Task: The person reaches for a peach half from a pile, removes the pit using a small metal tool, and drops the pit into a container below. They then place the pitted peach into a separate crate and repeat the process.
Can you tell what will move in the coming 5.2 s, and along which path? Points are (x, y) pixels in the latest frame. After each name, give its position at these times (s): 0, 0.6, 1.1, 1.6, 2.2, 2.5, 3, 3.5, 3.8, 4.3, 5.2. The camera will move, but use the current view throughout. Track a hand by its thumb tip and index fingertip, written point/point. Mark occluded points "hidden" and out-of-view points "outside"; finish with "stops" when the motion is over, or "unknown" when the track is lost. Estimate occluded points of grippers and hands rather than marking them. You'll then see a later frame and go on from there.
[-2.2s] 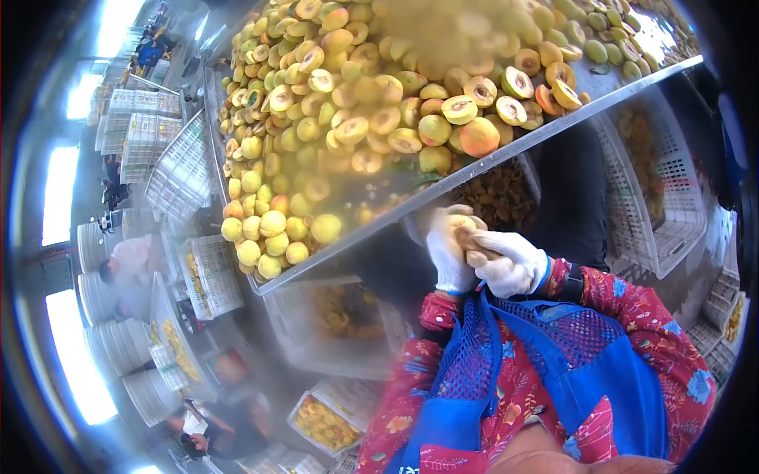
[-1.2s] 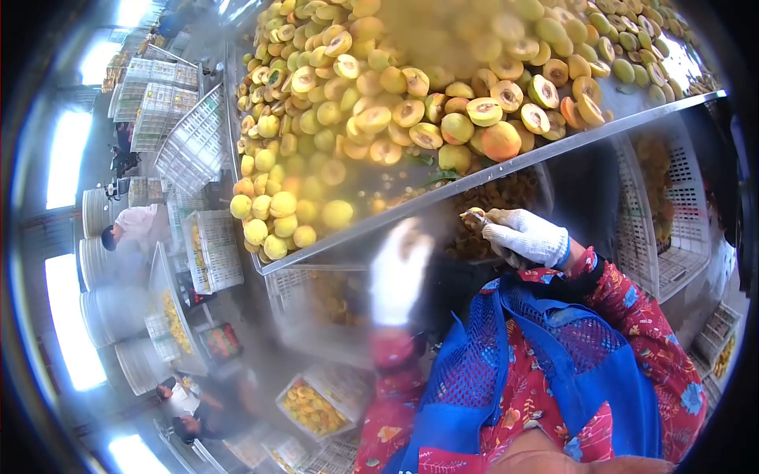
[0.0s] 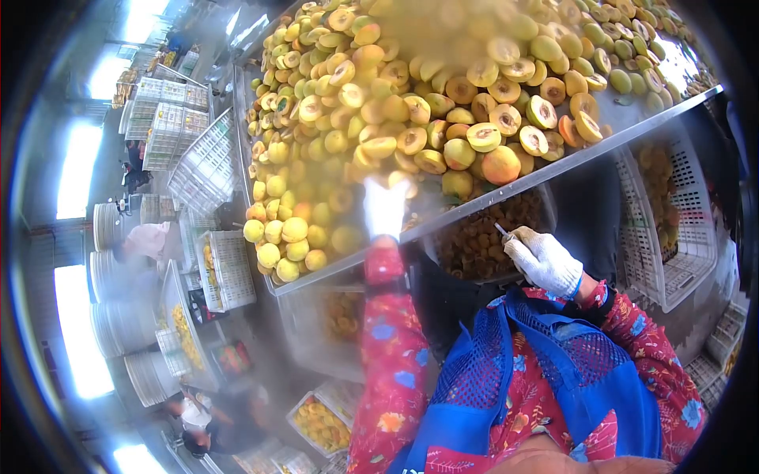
small metal pitting tool: (502, 231) (475, 254) (481, 267) (484, 264) (480, 257) (475, 262) (479, 241) (477, 259) (476, 265) hidden hidden
yellow peach half: (400, 185) (460, 247) (471, 256) (482, 252) (397, 288) hidden hidden hidden hidden hidden hidden
yellow peach half: hidden (392, 189) (392, 189) (392, 189) (392, 189) (392, 189) (422, 221) (465, 257) (465, 262) (487, 256) (494, 261)
left hand: (402, 182)/(388, 182) (433, 233)/(454, 224) (452, 243)/(469, 237) (469, 241)/(479, 237) (384, 279)/(392, 276) (375, 213)/(363, 223) (421, 216)/(420, 197) (437, 236)/(465, 231) (444, 235)/(469, 241) (477, 241)/(481, 242) (496, 255)/(494, 255)
right hand: (511, 249)/(512, 245) (481, 274)/(493, 262) (480, 286)/(491, 276) (491, 273)/(499, 291) (493, 262)/(497, 285) (481, 275)/(490, 286) (488, 265)/(497, 258) (485, 278)/(495, 270) (482, 282)/(496, 273) (490, 272)/(500, 296) (508, 273)/(513, 298)

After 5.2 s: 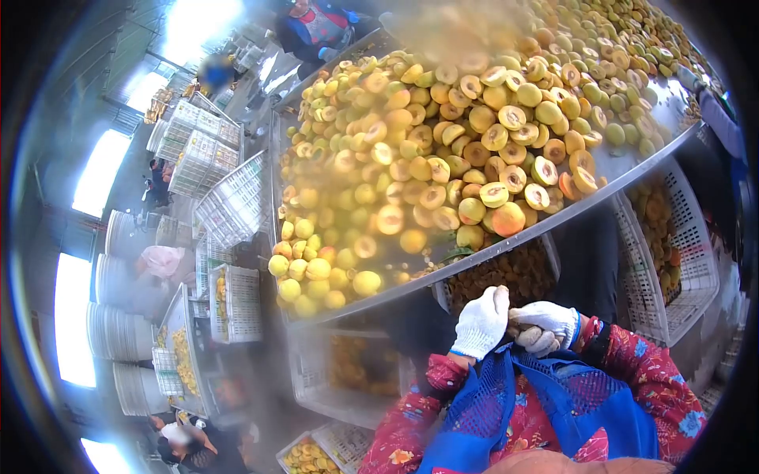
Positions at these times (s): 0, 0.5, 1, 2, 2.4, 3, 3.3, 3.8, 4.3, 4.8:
small metal pitting tool: hidden hidden (497, 309) (493, 301) (488, 297) (480, 293) (483, 302) (495, 301) stops
yellow peach half: (500, 300) (504, 303) (495, 306) (428, 328) hidden hidden hidden hidden hidden hidden
yellow peach half: (413, 241) (413, 241) (413, 241) (413, 241) (413, 241) (468, 290) (477, 293) (478, 296) (485, 300) (495, 295)
left hand: (502, 295)/(501, 297) (501, 291)/(501, 301) (489, 282)/(503, 305) (416, 314)/(419, 311) (422, 246)/(399, 232) (436, 271)/(468, 269) (463, 277)/(475, 278) (458, 290)/(472, 282) (459, 290)/(480, 278) (484, 280)/(493, 280)
right hand: (512, 311)/(518, 332) (508, 314)/(521, 329) (500, 307)/(508, 327) (506, 299)/(498, 318) (495, 300)/(495, 314) (484, 308)/(496, 303) (485, 314)/(495, 318) (498, 314)/(507, 308) (493, 320)/(499, 318) (499, 310)/(505, 333)

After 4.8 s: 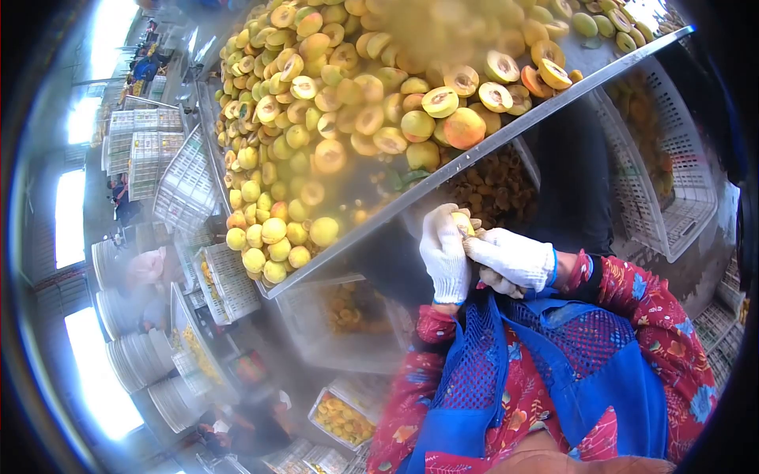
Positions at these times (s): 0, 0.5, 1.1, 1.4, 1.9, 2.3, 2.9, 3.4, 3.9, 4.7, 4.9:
small metal pitting tool: (467, 234) (470, 232) (454, 231) (460, 208) (454, 211) (435, 219) (460, 239) (453, 224) (468, 218) (452, 231) (454, 237)
yellow peach half: (328, 155) (328, 155) (328, 155) (328, 155) (334, 152) (415, 221) (451, 225) hidden hidden hidden hidden
yellow peach half: hidden hidden hidden hidden hidden (340, 165) (340, 165) (340, 165) (354, 163) (437, 228) (445, 229)
left hand: (442, 213)/(456, 207) (441, 203)/(467, 197) (417, 204)/(445, 201) (365, 257)/(355, 258) (343, 154)/(319, 152) (388, 206)/(407, 194) (437, 219)/(440, 207) (358, 276)/(348, 281) (364, 166)/(349, 153) (409, 209)/(439, 202) (416, 211)/(445, 205)
right hand: (467, 247)/(480, 272) (486, 225)/(491, 249) (466, 225)/(473, 254) (472, 205)/(479, 232) (460, 227)/(473, 239) (444, 242)/(458, 230) (466, 235)/(481, 262) (468, 223)/(481, 249) (477, 230)/(488, 249) (459, 251)/(473, 239) (457, 254)/(473, 255)

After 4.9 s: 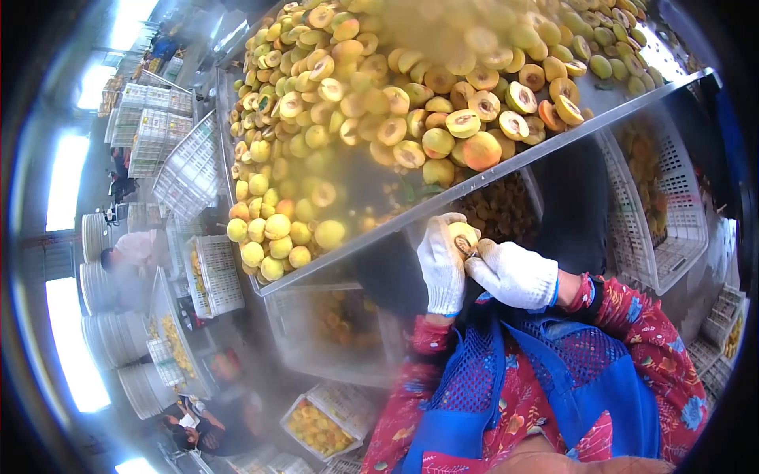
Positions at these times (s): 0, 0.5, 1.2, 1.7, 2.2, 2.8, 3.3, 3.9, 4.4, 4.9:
small metal pitting tool: (466, 249) (486, 238) (495, 233) (487, 237) (478, 242) (481, 250) (469, 255) (469, 232) (473, 218) (462, 231)
yellow peach half: (461, 239) (441, 236) hidden hidden hidden hidden hidden hidden hidden hidden
yellow peach half: (323, 193) (323, 193) (377, 201) (436, 211) (470, 237) (477, 239) (466, 245) hidden hidden hidden
yellow peach half: (409, 154) (409, 154) (409, 154) (409, 154) (409, 154) (409, 154) (409, 154) (409, 154) (410, 153) (433, 218)
peach pit: (463, 244) (478, 238) hidden hidden hidden hidden hidden hidden hidden hidden
left hand: (435, 220)/(460, 219) (414, 223)/(447, 221) (340, 190)/(327, 183) (404, 192)/(440, 194) (442, 215)/(470, 217) (462, 227)/(473, 224) (443, 228)/(467, 227) (354, 239)/(337, 233) (412, 155)/(388, 149) (430, 214)/(434, 196)
right hand: (468, 264)/(481, 268) (495, 232)/(504, 262) (499, 252)/(501, 252) (486, 248)/(488, 236) (483, 264)/(496, 252) (487, 252)/(498, 281) (484, 247)/(492, 270) (474, 238)/(483, 259) (480, 230)/(490, 240) (469, 245)/(482, 236)

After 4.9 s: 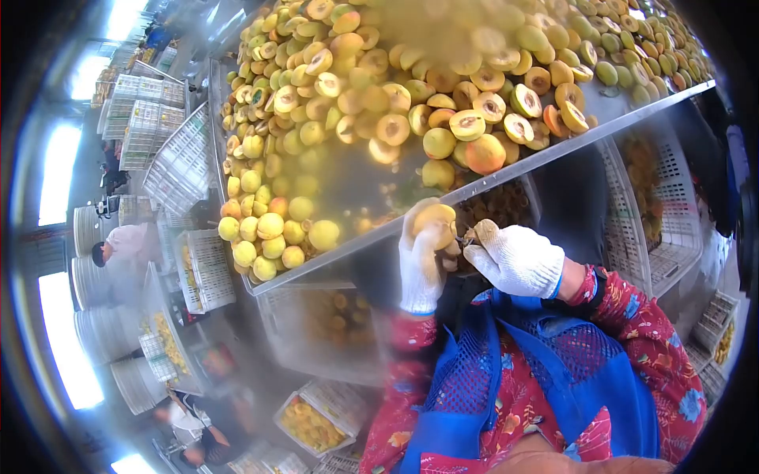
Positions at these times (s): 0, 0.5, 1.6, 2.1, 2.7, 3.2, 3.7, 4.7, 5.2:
small metal pitting tool: (465, 239) (466, 250) (474, 241) (493, 228) (474, 245) (480, 251) (468, 242) (460, 240) hidden
yellow peach half: (434, 225) (456, 240) hidden hidden hidden hidden hidden hidden hidden
yellow-green peach half: (438, 174) (438, 174) (438, 174) (430, 180) (467, 240) (480, 241) hidden hidden hidden
yellow peach half: (384, 148) (384, 148) (384, 148) (384, 148) (384, 148) (384, 148) (384, 148) (450, 235) (475, 238)
left hand: (433, 222)/(436, 202) (435, 236)/(448, 226) (352, 264)/(330, 263) (424, 174)/(434, 165) (440, 219)/(464, 215) (462, 229)/(474, 220) (377, 270)/(357, 265) (416, 215)/(448, 208) (456, 236)/(462, 220)
right hand: (471, 254)/(484, 245) (467, 266)/(478, 266) (480, 247)/(490, 270) (500, 243)/(506, 256) (478, 268)/(488, 256) (492, 251)/(501, 280) (479, 249)/(488, 273) (467, 259)/(479, 250) (484, 250)/(496, 280)

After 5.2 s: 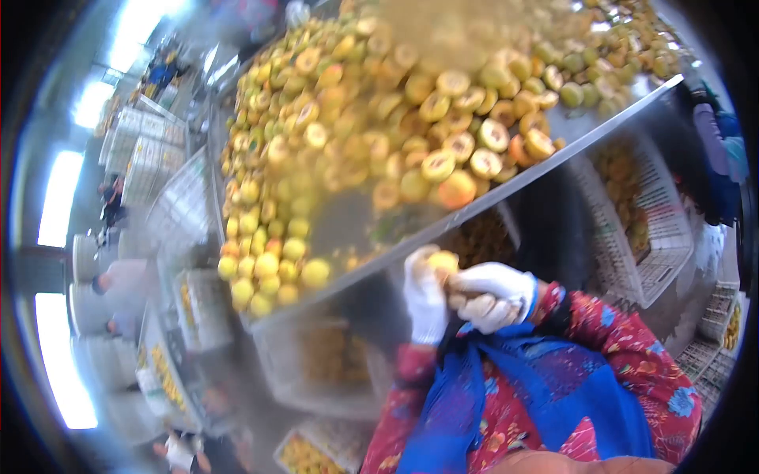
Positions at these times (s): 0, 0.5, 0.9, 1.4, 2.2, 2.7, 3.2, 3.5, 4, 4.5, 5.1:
small metal pitting tool: hidden hidden hidden hidden (433, 273) (438, 283) (446, 270) (446, 270) (446, 255) (442, 275) (449, 277)
yellow peach half: (442, 264) (407, 285) hidden hidden hidden hidden hidden hidden hidden hidden hidden
yellow peach half: (385, 193) (385, 193) (385, 193) (384, 226) (419, 269) (430, 271) hidden hidden hidden hidden hidden
yellow-green peach half: (414, 185) (414, 185) (414, 185) (414, 185) (414, 185) (414, 185) (414, 185) (414, 185) (419, 246) (432, 269) (447, 267)
left hand: (425, 264)/(432, 251) (392, 279)/(405, 275) (356, 234)/(334, 220) (389, 228)/(378, 215) (388, 255)/(418, 247) (419, 267)/(423, 255) (345, 308)/(327, 308) (408, 202)/(389, 182) (407, 253)/(407, 222) (404, 253)/(424, 246) (424, 256)/(445, 248)
right hand: (454, 276)/(466, 301) (456, 275)/(473, 302) (460, 288)/(465, 286) (475, 286)/(473, 279) (441, 290)/(453, 280) (445, 280)/(459, 308) (457, 272)/(464, 296) (456, 275)/(466, 296) (452, 274)/(460, 268) (445, 296)/(454, 264) (459, 273)/(469, 299)

